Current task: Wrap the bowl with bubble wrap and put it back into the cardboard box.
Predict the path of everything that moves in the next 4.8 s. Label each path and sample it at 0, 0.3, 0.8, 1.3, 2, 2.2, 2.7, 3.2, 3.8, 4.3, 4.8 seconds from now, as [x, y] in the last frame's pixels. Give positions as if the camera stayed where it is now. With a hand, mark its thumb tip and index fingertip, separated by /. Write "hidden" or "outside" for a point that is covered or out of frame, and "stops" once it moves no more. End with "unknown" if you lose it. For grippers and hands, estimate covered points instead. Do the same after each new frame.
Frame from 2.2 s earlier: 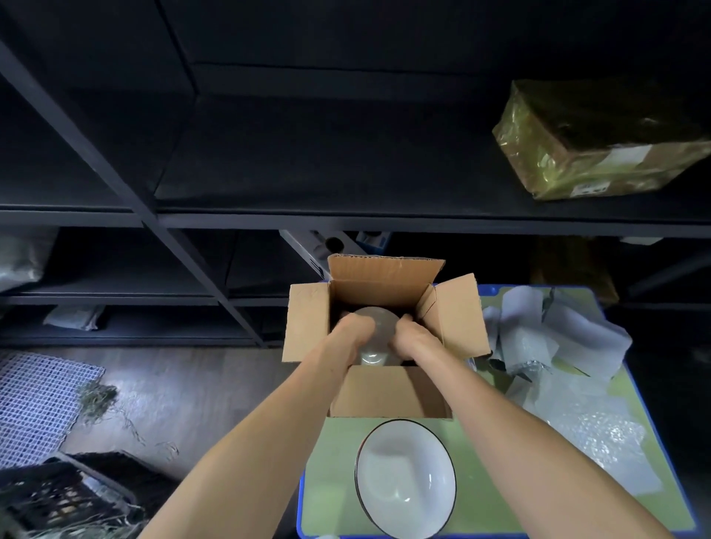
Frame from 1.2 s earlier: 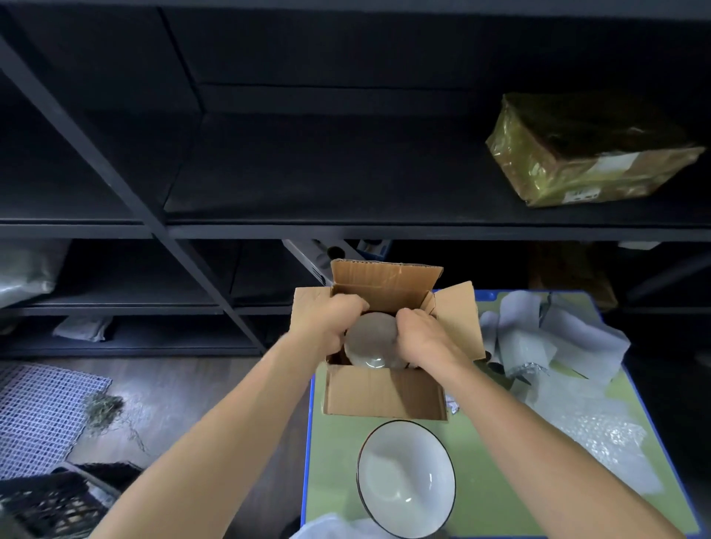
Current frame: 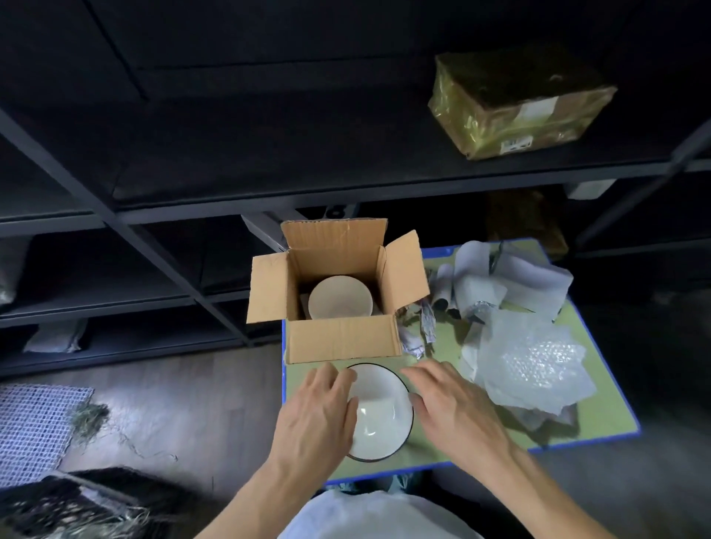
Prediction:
white bowl with dark rim: [375, 411] [375, 411] [375, 411] [375, 411] [375, 411] [375, 411] [375, 411] [370, 412] [361, 360] [363, 330] [352, 306]
bubble wrap sheet: [533, 361] [533, 361] [533, 361] [534, 359] [533, 351] [510, 331] [433, 330] [426, 337] [419, 308] [392, 284] [356, 353]
left hand: [354, 393]/[355, 373] [350, 393]/[348, 371] [468, 365]/[457, 361] [493, 364]/[471, 349] [475, 337]/[488, 337] [441, 330]/[457, 328] [348, 365]/[351, 366] [330, 388]/[328, 385] [313, 328]/[316, 328] [314, 309]/[316, 313] [312, 284]/[326, 306]
right hand: [415, 398]/[400, 375] [428, 396]/[421, 373] [521, 386]/[517, 364] [585, 370]/[595, 356] [561, 336]/[570, 316] [537, 322]/[551, 312] [456, 325]/[459, 332] [450, 327]/[443, 329] [429, 314]/[413, 309] [403, 292]/[372, 301] [377, 301]/[360, 304]

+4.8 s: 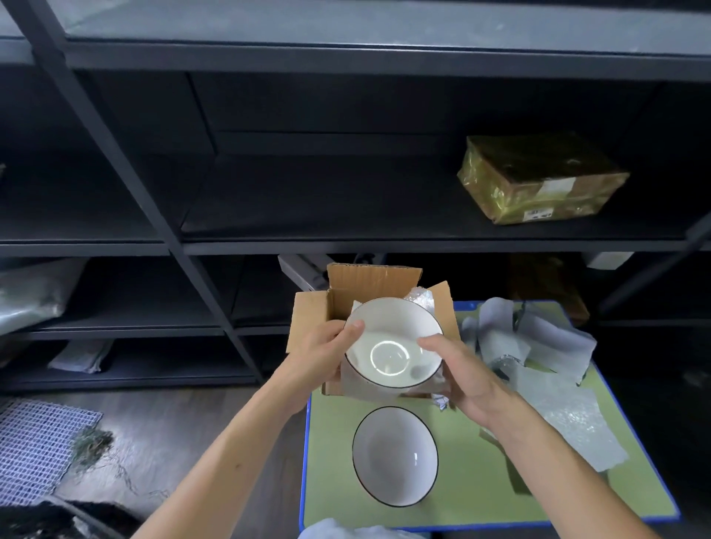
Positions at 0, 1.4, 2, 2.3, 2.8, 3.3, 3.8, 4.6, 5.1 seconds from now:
white bowl with dark rim: [393, 342] [372, 331] [372, 335] stops
bubble wrap sheet: [394, 387] hidden hidden hidden hidden hidden hidden [388, 317] [388, 317]
left hand: [361, 318]/[368, 341] [354, 334]/[352, 330] [353, 333]/[344, 316] [355, 335]/[351, 312] [348, 343]/[347, 322] [343, 342]/[346, 324] [346, 344]/[349, 321] [366, 401]/[365, 403] [373, 425]/[376, 404]
right hand: [416, 340]/[400, 341] [388, 346]/[404, 312] [386, 351]/[400, 319] [389, 347]/[397, 313] [405, 344]/[393, 322] [401, 342]/[386, 308] [400, 344]/[385, 307] [410, 394]/[401, 377] [434, 432]/[430, 413]

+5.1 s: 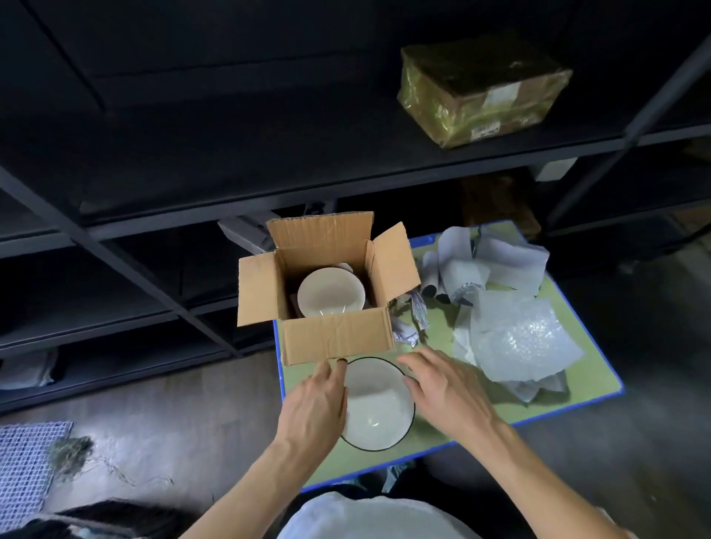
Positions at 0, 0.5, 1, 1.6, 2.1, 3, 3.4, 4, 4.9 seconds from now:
white bowl with dark rim: [374, 403] [374, 403] [399, 399] [378, 400] [374, 402] [379, 420] [379, 420] [379, 420] [411, 396]
bubble wrap sheet: [522, 337] [522, 337] [522, 337] [512, 334] [510, 337] [445, 379] [416, 361] [430, 366] [478, 358]
left hand: [344, 381]/[345, 360] [337, 380]/[340, 366] [357, 379]/[361, 375] [342, 387]/[342, 384] [336, 387]/[338, 382] [373, 362]/[378, 376] [356, 363]/[365, 371] [334, 372]/[329, 380] [364, 380]/[382, 372]
right hand: [406, 373]/[399, 356] [425, 363]/[424, 354] [472, 359]/[467, 348] [530, 345]/[534, 328] [551, 356]/[547, 323] [468, 327]/[462, 339] [447, 330]/[437, 313] [458, 336]/[465, 343] [498, 340]/[488, 343]

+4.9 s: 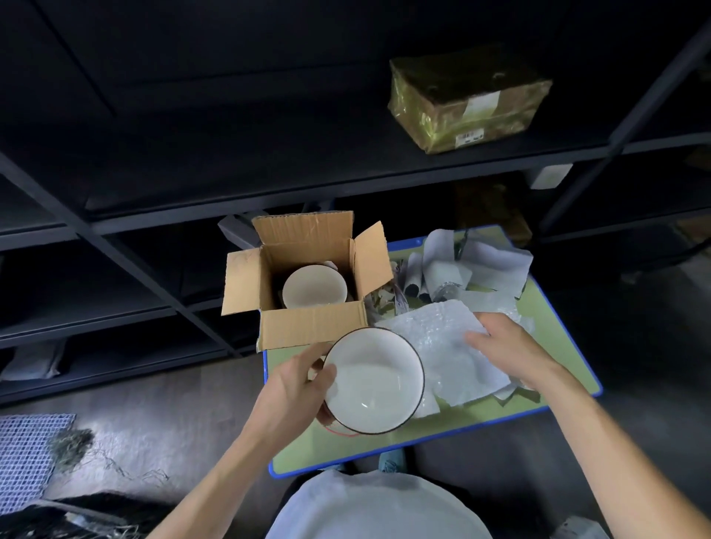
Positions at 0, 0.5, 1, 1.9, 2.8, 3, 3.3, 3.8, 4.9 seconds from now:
white bowl with dark rim: [372, 380] [408, 345] [426, 337] [312, 313] [308, 273] [308, 271] [310, 275] [312, 279] [315, 283]
bubble wrap sheet: [447, 351] [450, 383] [412, 395] [311, 364] [296, 304] [297, 299] [294, 303] hidden hidden
left hand: [330, 364]/[347, 358] [361, 337]/[374, 327] [378, 317]/[363, 317] [276, 309]/[296, 316] [279, 260]/[280, 263] [272, 263]/[278, 267] [276, 267]/[277, 271] [288, 285]/[278, 267] [287, 290]/[278, 264]
right hand: [465, 334]/[456, 337] [436, 328]/[415, 332] [456, 327]/[427, 324] [337, 297]/[327, 300] [337, 269]/[339, 265] [338, 269]/[341, 252] [338, 273]/[344, 250] [329, 289]/[346, 254] [349, 283]/[342, 264]

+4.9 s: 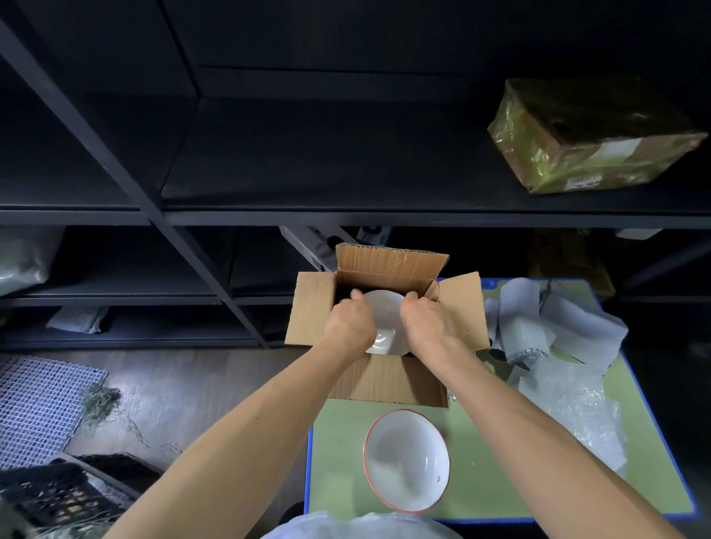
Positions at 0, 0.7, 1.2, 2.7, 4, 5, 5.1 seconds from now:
bubble wrap sheet: [574, 406] [574, 406] [574, 406] [574, 406] [566, 445] [490, 444] [490, 445]
left hand: [353, 322]/[347, 289] [363, 345]/[360, 309] [363, 343]/[368, 308] [543, 429]/[531, 407] [523, 405]/[516, 415] [373, 425]/[368, 411] [374, 423]/[371, 409]
right hand: [424, 329]/[417, 304] [405, 340]/[406, 319] [404, 334]/[407, 325] [589, 470]/[584, 445] [614, 434]/[603, 415] [515, 412]/[517, 425] [518, 414]/[517, 426]

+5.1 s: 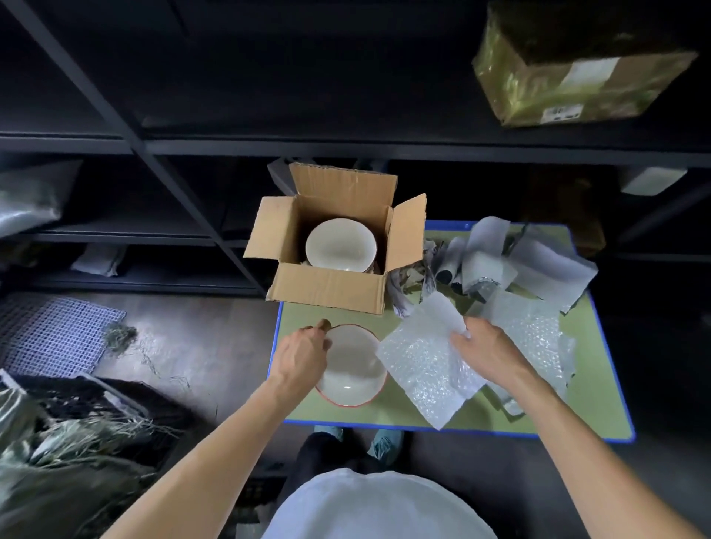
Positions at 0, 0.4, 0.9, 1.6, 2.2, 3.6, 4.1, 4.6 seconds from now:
white bowl with red rim: [351, 366] [368, 369] [471, 366] [486, 355] [438, 314] [339, 241] stops
bubble wrap sheet: [430, 360] [451, 348] [503, 325] [447, 385] [430, 368] [363, 217] stops
left hand: [323, 334]/[324, 325] [337, 340]/[337, 339] [441, 340]/[441, 341] [461, 331]/[420, 327] [406, 283]/[405, 308] [305, 211]/[305, 225] [313, 213]/[312, 218] [311, 220]/[316, 213]
right hand: [457, 332]/[456, 344] [488, 332]/[477, 337] [504, 361]/[483, 351] [516, 349]/[497, 345] [475, 288]/[463, 315] [367, 260]/[377, 234] [371, 259]/[380, 227] [373, 254]/[376, 226]

